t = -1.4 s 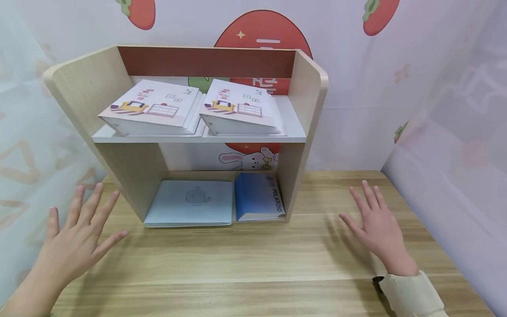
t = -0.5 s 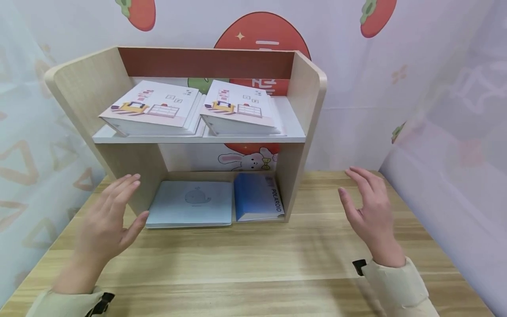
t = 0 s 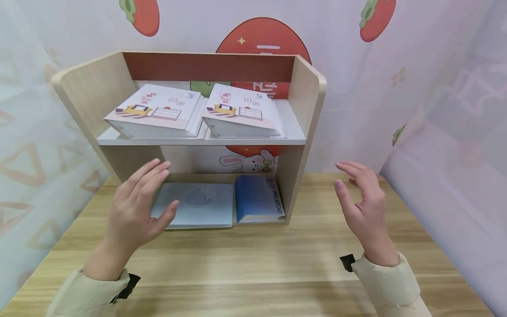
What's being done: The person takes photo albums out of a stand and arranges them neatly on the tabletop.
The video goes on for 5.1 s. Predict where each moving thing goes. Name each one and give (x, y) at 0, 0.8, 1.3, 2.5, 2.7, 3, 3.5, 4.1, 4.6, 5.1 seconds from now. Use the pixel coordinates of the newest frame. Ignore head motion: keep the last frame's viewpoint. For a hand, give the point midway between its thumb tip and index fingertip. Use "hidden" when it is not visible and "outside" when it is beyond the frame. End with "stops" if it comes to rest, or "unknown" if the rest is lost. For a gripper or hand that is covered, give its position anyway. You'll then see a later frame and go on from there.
white illustrated photo album: (242, 110) (242, 110) (242, 110) (243, 112) (244, 112) (245, 114) (245, 117) (247, 121) stops
left hand: (171, 188) (193, 137) (208, 124) (215, 122) (215, 125) (216, 129) (215, 133) (214, 142) (214, 148) (214, 150)
right hand: (338, 173) (303, 151) (291, 138) (281, 136) (284, 138) (285, 139) (286, 144) (289, 151) stops

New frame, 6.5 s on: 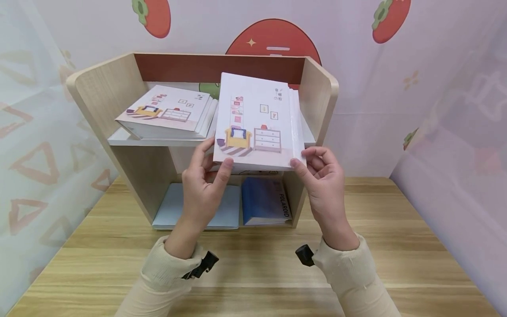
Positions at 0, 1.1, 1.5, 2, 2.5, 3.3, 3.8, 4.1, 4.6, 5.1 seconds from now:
white illustrated photo album: (259, 122) (259, 129) (263, 133) (273, 134) (278, 138) (301, 140) (327, 141) (340, 144) (362, 156) (380, 172)
left hand: (225, 149) (229, 165) (232, 169) (239, 175) (242, 179) (260, 181) (285, 184) (298, 187) (318, 195) (336, 207)
right hand: (297, 158) (297, 167) (301, 172) (312, 172) (320, 172) (338, 174) (365, 174) (379, 177) (403, 182) (423, 189)

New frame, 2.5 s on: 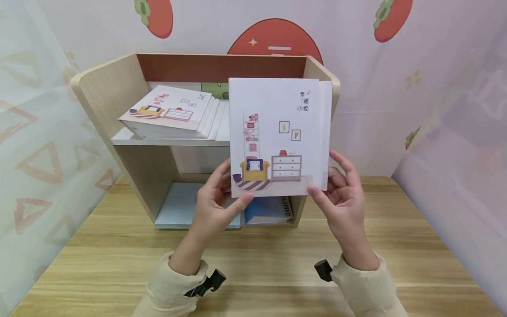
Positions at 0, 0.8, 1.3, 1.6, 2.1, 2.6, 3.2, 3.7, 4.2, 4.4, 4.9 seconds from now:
white illustrated photo album: (280, 137) (303, 139) (328, 141) (342, 143) (363, 155) (381, 171) (383, 191) (379, 204) (384, 218) (382, 222) (381, 233)
left hand: (244, 178) (262, 180) (287, 183) (299, 186) (320, 193) (337, 206) (347, 220) (342, 230) (350, 244) (350, 248) (351, 263)
right hand: (322, 171) (340, 173) (366, 173) (380, 176) (405, 181) (425, 188) (428, 203) (421, 215) (426, 224) (425, 227) (423, 235)

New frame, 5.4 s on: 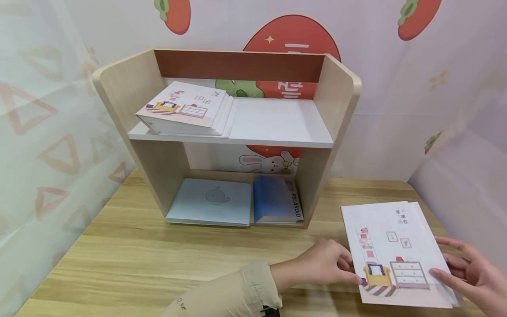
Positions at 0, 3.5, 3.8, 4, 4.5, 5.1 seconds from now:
white illustrated photo album: (395, 253) (385, 276) stops
left hand: (361, 282) (367, 303) (367, 302) (362, 294) (338, 262) (294, 226)

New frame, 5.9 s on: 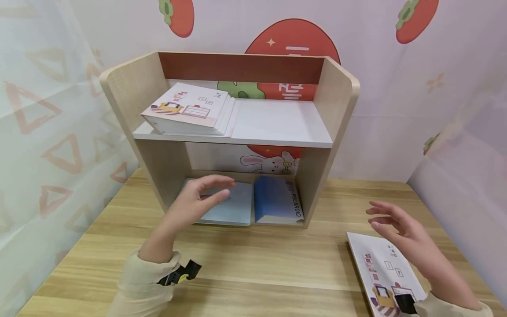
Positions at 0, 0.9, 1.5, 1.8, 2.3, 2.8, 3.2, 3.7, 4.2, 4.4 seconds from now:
left hand: (231, 188) (173, 171) (141, 153) (134, 142) (139, 126) (144, 122) (148, 119) stops
right hand: (373, 216) (356, 206) unknown

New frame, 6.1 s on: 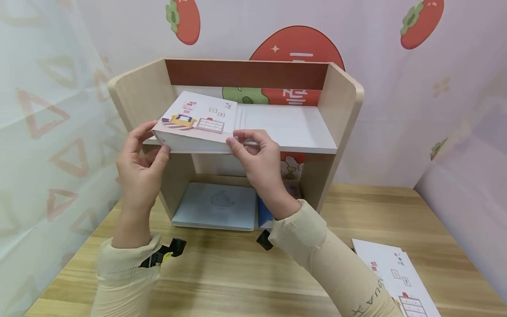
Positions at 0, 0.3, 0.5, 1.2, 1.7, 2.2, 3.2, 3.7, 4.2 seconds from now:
left hand: (158, 135) (159, 136) (157, 135) (155, 134) (151, 134) (152, 139) (156, 143) (161, 150) (167, 156)
right hand: (229, 137) (230, 135) (230, 135) (228, 138) (225, 141) (226, 142) (243, 142) (245, 149) (251, 154)

